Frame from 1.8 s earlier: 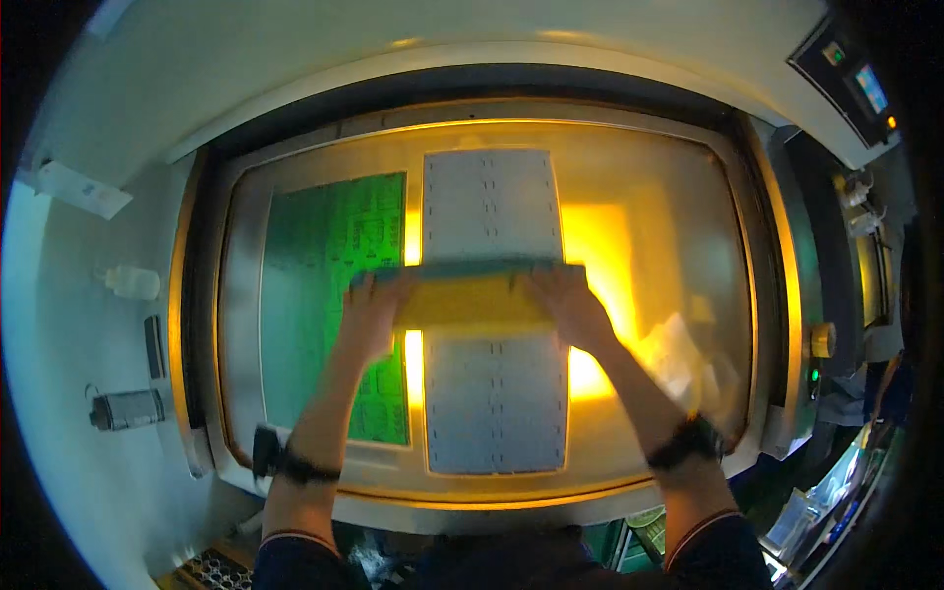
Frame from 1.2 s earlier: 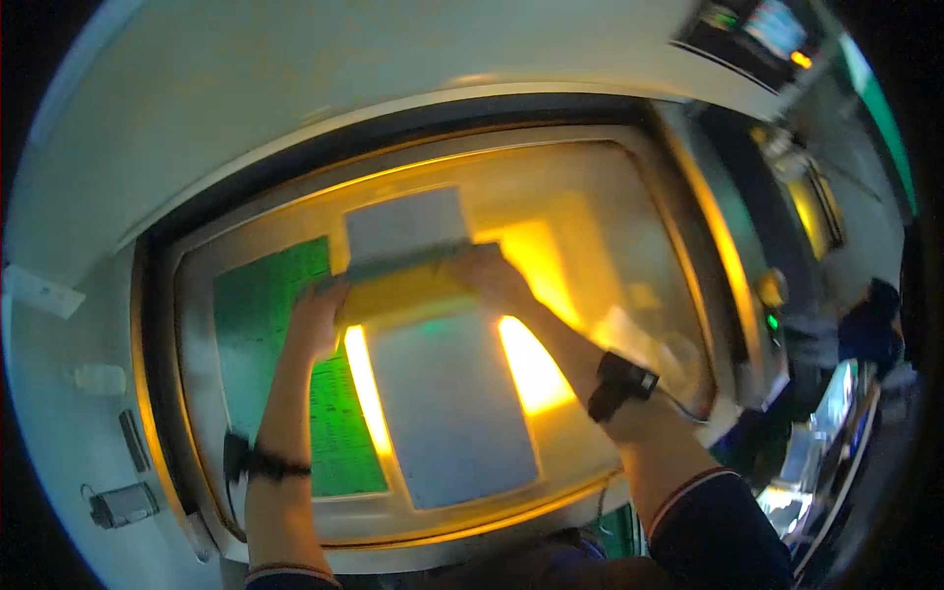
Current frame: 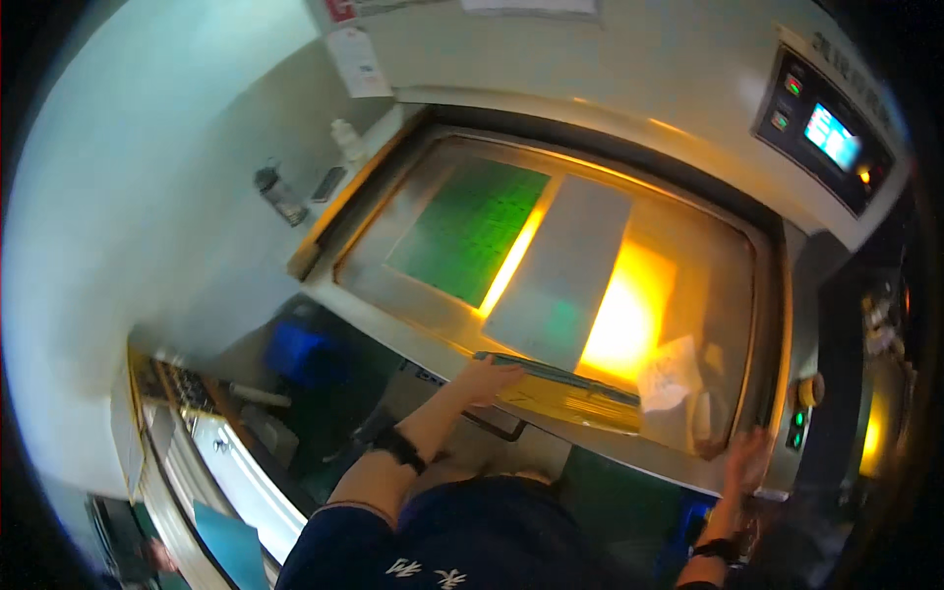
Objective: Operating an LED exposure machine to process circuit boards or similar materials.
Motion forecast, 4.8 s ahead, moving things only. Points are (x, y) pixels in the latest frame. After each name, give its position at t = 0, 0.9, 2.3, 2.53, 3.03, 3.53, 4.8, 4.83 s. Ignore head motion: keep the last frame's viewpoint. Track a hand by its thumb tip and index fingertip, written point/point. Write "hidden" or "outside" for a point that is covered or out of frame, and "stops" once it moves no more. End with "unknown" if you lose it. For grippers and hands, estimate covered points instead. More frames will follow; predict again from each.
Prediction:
yellow squeegee: (561, 391) (587, 200) (553, 372) (545, 379) (545, 379) hidden hidden hidden
teal board: hidden hidden hidden hidden (478, 159) (478, 159) (465, 270) (467, 269)
upper glass exposure frame with lid: hidden hidden (581, 167) (581, 167) (527, 213) (458, 237) (499, 183) (499, 183)
left hand: (479, 398)/(508, 371) (557, 238)/(559, 217) (388, 468)/(386, 459) (371, 452)/(375, 439) (347, 373)/(355, 358) (337, 374)/(357, 369) (367, 327)/(382, 302) (365, 328)/(380, 304)
right hand: (731, 430)/(749, 422) (491, 484)/(518, 478) (581, 414)/(577, 398) (566, 418)/(570, 395) (490, 344)/(516, 341) (458, 396)/(488, 413) (507, 318)/(527, 342) (503, 322)/(524, 348)

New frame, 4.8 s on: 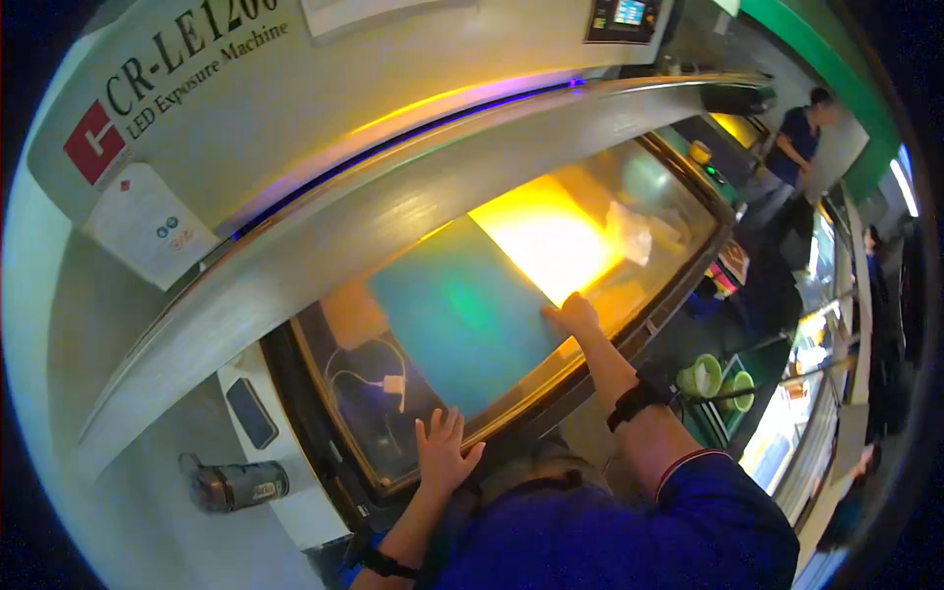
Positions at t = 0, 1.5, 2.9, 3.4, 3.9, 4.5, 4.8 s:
dark circuit board: hidden outside (783, 455) (700, 340) (447, 324) stops
light grey circuit board: hidden (853, 452) (788, 529) (756, 416) (609, 311) (543, 252) (553, 259)
left hand: (481, 443)/(458, 416) (737, 494)/(768, 467) (781, 458)/(776, 458) (667, 427)/(671, 413) (416, 402)/(408, 397) (454, 388)/(419, 370) (453, 383)/(418, 365)
right hand: (544, 311)/(569, 311) outside/(648, 585) (730, 578)/(725, 572) (706, 524)/(709, 508) (660, 371)/(652, 355) (595, 299)/(595, 269) (599, 306)/(603, 271)

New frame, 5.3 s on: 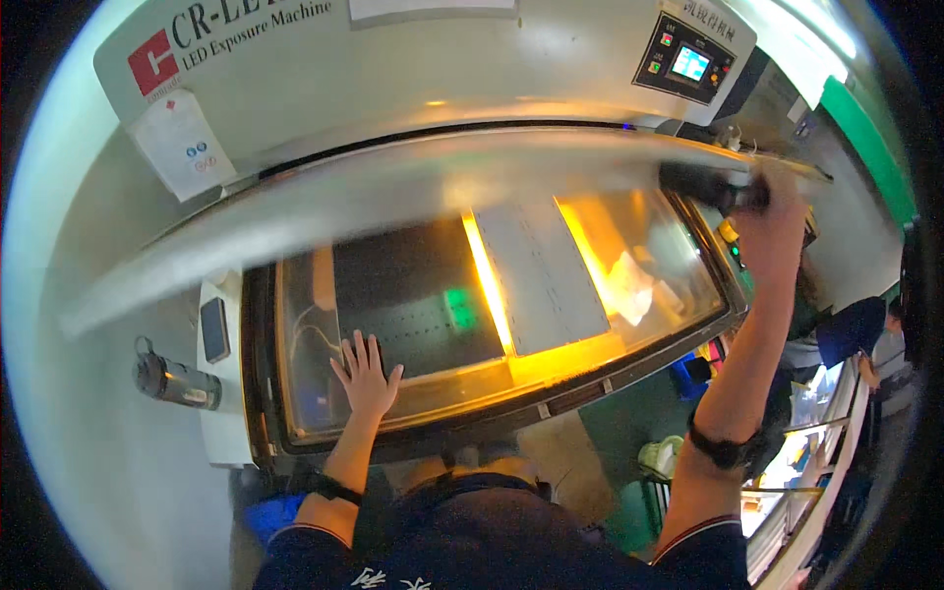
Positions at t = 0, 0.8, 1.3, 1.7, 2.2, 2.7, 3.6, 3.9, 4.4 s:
yellow squeegee: hidden hidden hidden hidden (639, 449) (650, 372) (403, 267) (373, 191) (376, 230)
dark circuit board: (416, 299) (398, 277) stops
upper glass exposure frame with lid: (457, 199) (489, 269) (498, 289) stops
left hand: (403, 367)/(375, 338) (471, 341)/(443, 322) unknown
right hand: (731, 204)/(750, 184) (564, 446)/(577, 434) (581, 394)/(579, 390) (600, 389)/(601, 383) (634, 499)/(634, 490) (697, 422)/(691, 407) (468, 274)/(442, 253) (437, 186)/(411, 172) (432, 226)/(411, 212)

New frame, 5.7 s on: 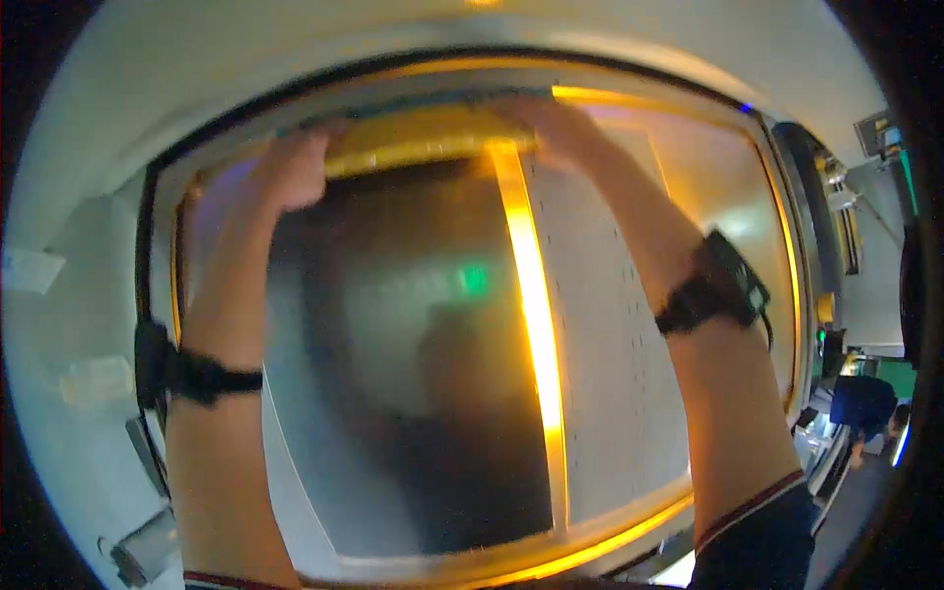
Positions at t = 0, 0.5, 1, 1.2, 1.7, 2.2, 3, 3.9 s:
yellow squeegee: (420, 133) (514, 472) (627, 530) (649, 399) (598, 143) (648, 513) (649, 495) (530, 138)
left hand: (294, 178)/(325, 139) (403, 508)/(417, 456) (531, 571)/(555, 531) (552, 443)/(569, 387) (494, 154)/(516, 114) (559, 565)/(583, 516) (566, 556)/(593, 512) (413, 169)/(435, 135)
right hand: (510, 152)/(474, 113) (596, 453)/(576, 429) (677, 501)/(668, 494) (693, 376)/(677, 357) (653, 152)/(628, 125) (686, 487)/(676, 484) (773, 379)/(775, 357) (607, 154)/(569, 110)

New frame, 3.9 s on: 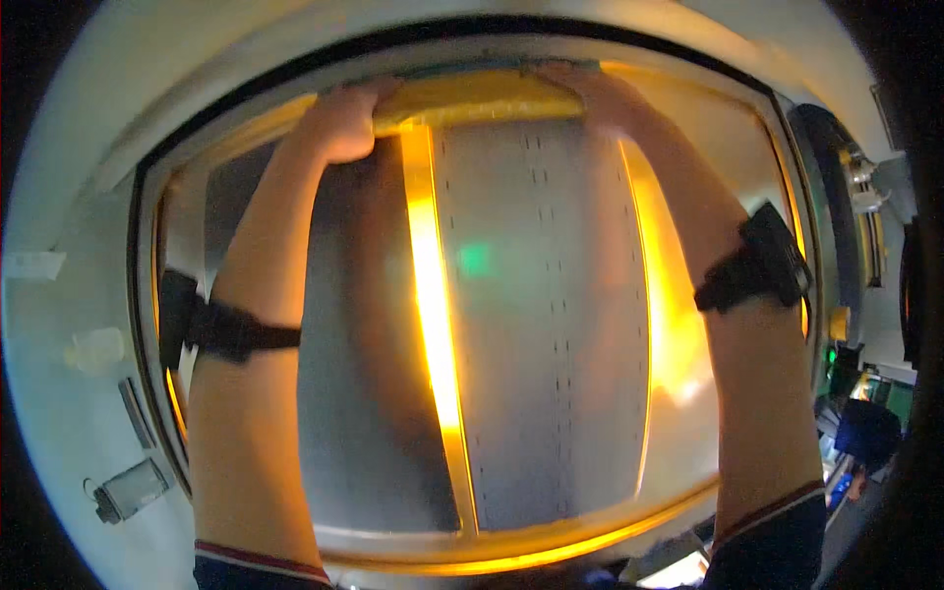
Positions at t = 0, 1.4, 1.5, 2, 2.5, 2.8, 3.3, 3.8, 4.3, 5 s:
yellow squeegee: (472, 96) (571, 430) (566, 424) (562, 451) hidden hidden hidden hidden hidden hidden
green circuit board: hidden hidden hidden (315, 359) (315, 359) (315, 359) (315, 359) (315, 359) (315, 359) (335, 290)
light grey circuit board: hidden hidden hidden (551, 312) (551, 312) (551, 312) (551, 312) (577, 367) (583, 395) outside
lower glass exposure frame with lid: hidden hidden hidden (472, 232) (485, 301) (467, 377) (522, 494) (451, 429) (602, 317) (602, 317)
left hand: (364, 135)/(390, 100) (518, 534)/(508, 511) (500, 547)/(496, 529) (401, 518)/(405, 516) (350, 532)/(356, 524) (373, 585)/(365, 544) unknown
right hand: (583, 116)/(537, 69) (645, 418)/(627, 412) (637, 410)/(617, 402) (535, 425)/(535, 400) (511, 498)/(539, 481) outside/(569, 577) (531, 560)/(555, 537) (617, 394)/(659, 370) (598, 461)/(621, 441) outside

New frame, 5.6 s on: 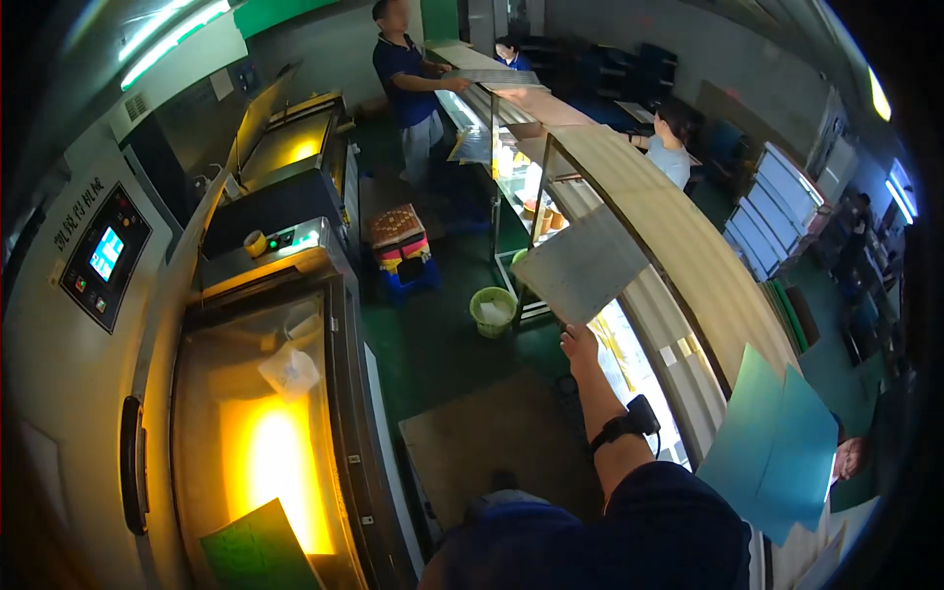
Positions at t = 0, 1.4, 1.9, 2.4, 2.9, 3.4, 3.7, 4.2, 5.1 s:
green circuit board: (263, 553) (674, 503) hidden hidden hidden hidden hidden hidden hidden
teal board: (742, 435) (733, 459) (722, 439) (738, 480) (711, 445) (399, 486) (309, 578) outside outside
teal board: (797, 450) (823, 463) (796, 469) (758, 492) (743, 452) (510, 412) (336, 479) (274, 489) (230, 539)
left hand: outside (686, 416)/(688, 418) (699, 433)/(698, 432) (696, 400)/(702, 403) (642, 429)/(640, 431) (376, 546)/(369, 534) outside outside (348, 589)/outside
right hand: (576, 326)/(573, 326) (663, 540)/(649, 543) (729, 507)/(747, 492) (731, 568)/(729, 573) (716, 523)/(717, 505) (589, 447)/(577, 432) (435, 447)/(426, 440) (327, 445)/(311, 434) (195, 436)/(170, 399)

